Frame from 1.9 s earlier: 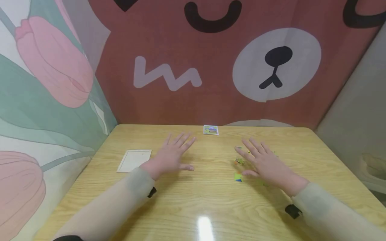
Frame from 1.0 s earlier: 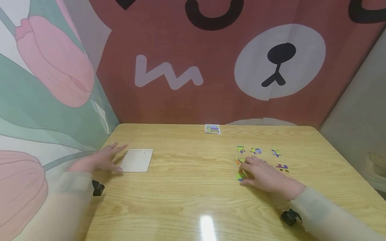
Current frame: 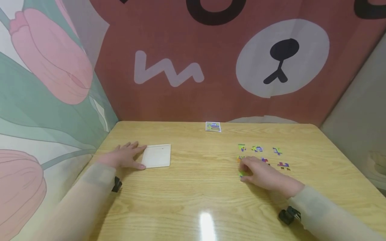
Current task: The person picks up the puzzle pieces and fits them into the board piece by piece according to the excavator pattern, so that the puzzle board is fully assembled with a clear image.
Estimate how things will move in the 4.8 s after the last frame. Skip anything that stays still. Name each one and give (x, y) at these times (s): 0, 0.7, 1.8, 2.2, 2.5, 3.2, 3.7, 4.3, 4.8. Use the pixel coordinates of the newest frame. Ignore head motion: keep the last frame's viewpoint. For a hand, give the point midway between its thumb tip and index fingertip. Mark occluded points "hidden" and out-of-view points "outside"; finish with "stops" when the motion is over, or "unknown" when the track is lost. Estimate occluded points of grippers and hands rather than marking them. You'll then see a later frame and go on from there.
white square puzzle board: (156, 156) (195, 159) (200, 157) stops
green and blue corner puzzle piece: (242, 174) (243, 174) (235, 171) (206, 156) (195, 159) (194, 160) stops
left hand: (147, 157) (187, 157) unknown
right hand: (242, 176) (245, 177) (236, 168) (208, 153) (198, 156) (196, 158) (195, 160) (195, 161) (197, 155)

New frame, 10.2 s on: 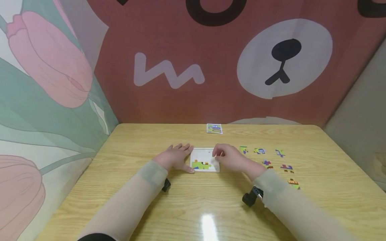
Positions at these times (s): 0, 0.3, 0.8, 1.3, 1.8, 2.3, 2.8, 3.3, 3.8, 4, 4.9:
green and orange corner puzzle piece: (294, 184) (294, 184) (294, 184) (294, 184) (290, 183) (267, 176) (224, 165) (212, 164) stops
right hand: (217, 158) (246, 163) (292, 182) (295, 186) (291, 182) (268, 171) (226, 160) (214, 159) (213, 163) (213, 163) (245, 156)

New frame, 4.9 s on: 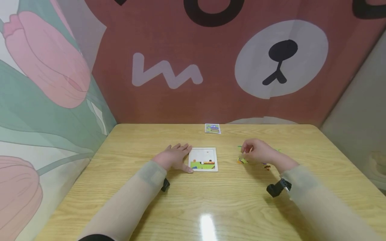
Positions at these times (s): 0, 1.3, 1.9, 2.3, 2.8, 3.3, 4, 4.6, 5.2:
green puzzle piece with orange spot: (243, 160) (219, 155) (196, 157) stops
right hand: (243, 155) (223, 151) (198, 152) (197, 154) (197, 157) (197, 158) (196, 160) (197, 164) (204, 159)

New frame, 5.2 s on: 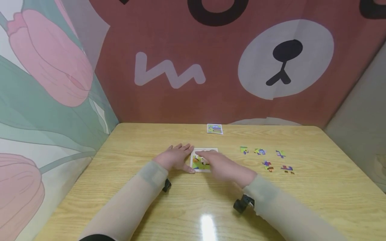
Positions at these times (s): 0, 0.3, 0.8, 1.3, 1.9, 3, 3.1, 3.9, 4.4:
purple, green and red puzzle piece: (268, 166) (268, 166) (268, 166) (268, 164) (246, 161) (204, 158) stops
right hand: (206, 159) (234, 156) (269, 166) (269, 167) (248, 155) (205, 153) (205, 154) stops

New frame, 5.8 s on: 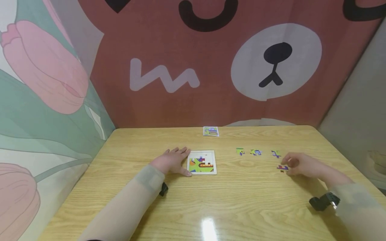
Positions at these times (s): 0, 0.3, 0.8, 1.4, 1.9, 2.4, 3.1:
purple and red striped puzzle piece: (282, 168) (281, 169) (274, 168) (225, 156) (207, 158) stops
right hand: (286, 170) (284, 172) (275, 169) (228, 155) (210, 157) stops

